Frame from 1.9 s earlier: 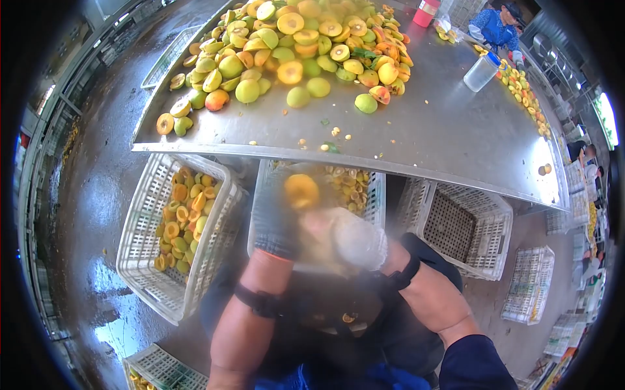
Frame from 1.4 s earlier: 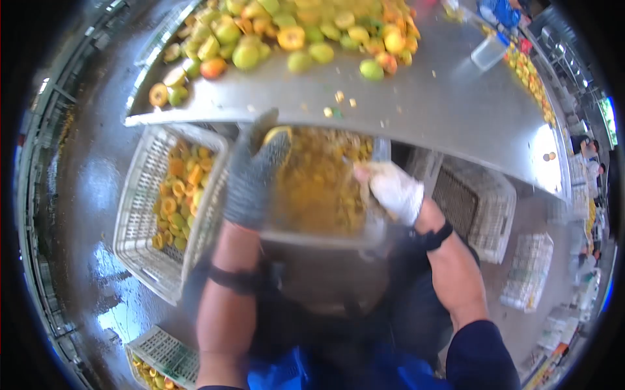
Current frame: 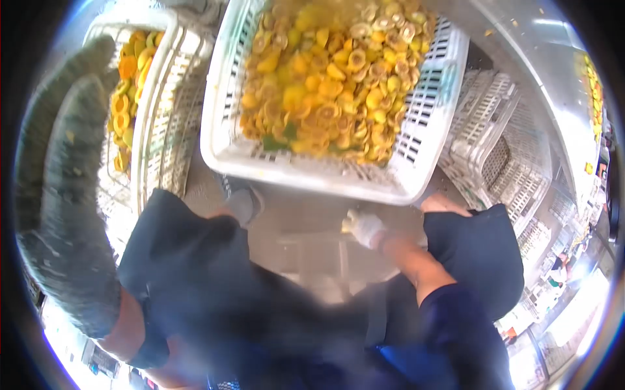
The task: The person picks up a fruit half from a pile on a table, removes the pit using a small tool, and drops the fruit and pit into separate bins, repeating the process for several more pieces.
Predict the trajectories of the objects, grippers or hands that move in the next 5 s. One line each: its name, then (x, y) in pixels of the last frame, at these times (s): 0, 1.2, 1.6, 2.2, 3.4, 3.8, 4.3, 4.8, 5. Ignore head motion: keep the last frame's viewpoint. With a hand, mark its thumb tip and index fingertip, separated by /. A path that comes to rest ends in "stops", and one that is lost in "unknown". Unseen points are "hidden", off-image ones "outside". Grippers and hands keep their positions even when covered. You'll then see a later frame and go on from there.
left hand: (90, 109)/(87, 65) (64, 118)/(78, 63) unknown

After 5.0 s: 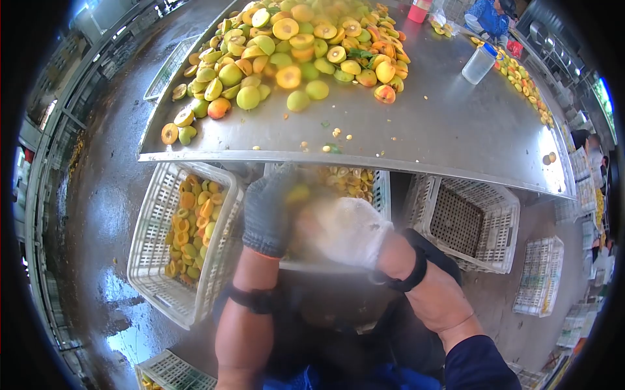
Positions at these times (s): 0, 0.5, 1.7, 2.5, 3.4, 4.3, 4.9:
small pitting tool with wooden handle: hidden hidden hidden hidden (290, 90) (319, 176) (337, 172)
green fruit half with pale yellow flesh: (297, 195) (306, 199) (291, 190) (259, 194) hidden hidden hidden
green fruit half with orange flesh: (298, 100) (298, 100) (298, 100) (298, 100) (292, 102) (292, 191) (307, 185)
left hand: (306, 186)/(304, 181) (288, 176)/(302, 177) (277, 173)/(287, 165) (239, 170)/(265, 155) (192, 182)/(184, 166) (251, 172)/(290, 162) (308, 182)/(301, 159)
right hand: (301, 223)/(312, 222) (314, 213)/(309, 232) (302, 212)/(308, 217) (334, 218)/(321, 191) (282, 107)/(291, 95) (301, 197)/(300, 186) (313, 188)/(313, 176)

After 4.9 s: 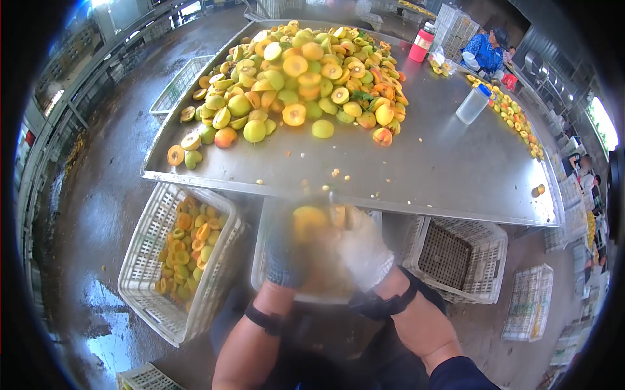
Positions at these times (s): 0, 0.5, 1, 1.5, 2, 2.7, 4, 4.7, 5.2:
small pitting tool with wooden handle: (338, 214) (333, 217) (329, 215) (326, 210) hidden hidden hidden hidden hidden
green fruit half with orange flesh: (309, 222) (309, 217) (277, 209) (291, 209) (290, 215) (292, 219) (310, 228) (316, 224) (312, 230)
left hand: (312, 222)/(305, 198) (297, 209)/(304, 186) (244, 189)/(278, 176) (285, 202)/(298, 187) (294, 211)/(291, 194) (296, 214)/(291, 202) (329, 231)/(314, 218) (325, 228)/(316, 213) (319, 228)/(314, 220)
right hand: (316, 227)/(316, 216) (321, 222)/(314, 227) (327, 220)/(324, 214) (326, 223)/(325, 210) (307, 229)/(315, 217) (300, 240)/(308, 237) (312, 252)/(314, 258) (322, 247)/(332, 244) (313, 253)/(321, 254)

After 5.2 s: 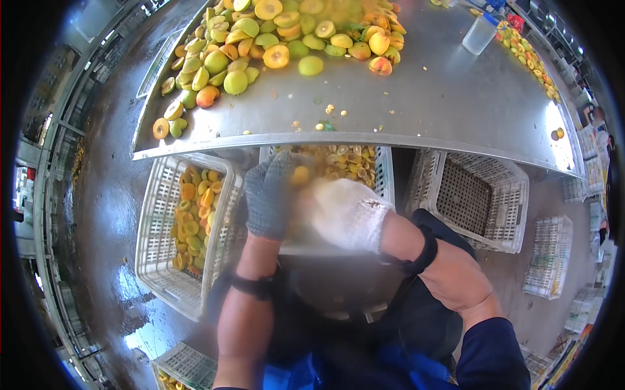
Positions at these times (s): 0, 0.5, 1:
green fruit half with orange flesh: (299, 175) (306, 184) (286, 173)
left hand: (309, 173)/(302, 164) (323, 179)/(305, 169) (264, 159)/(273, 154)
right hand: (302, 203)/(315, 203) (305, 197)/(306, 229) (292, 210)/(306, 203)

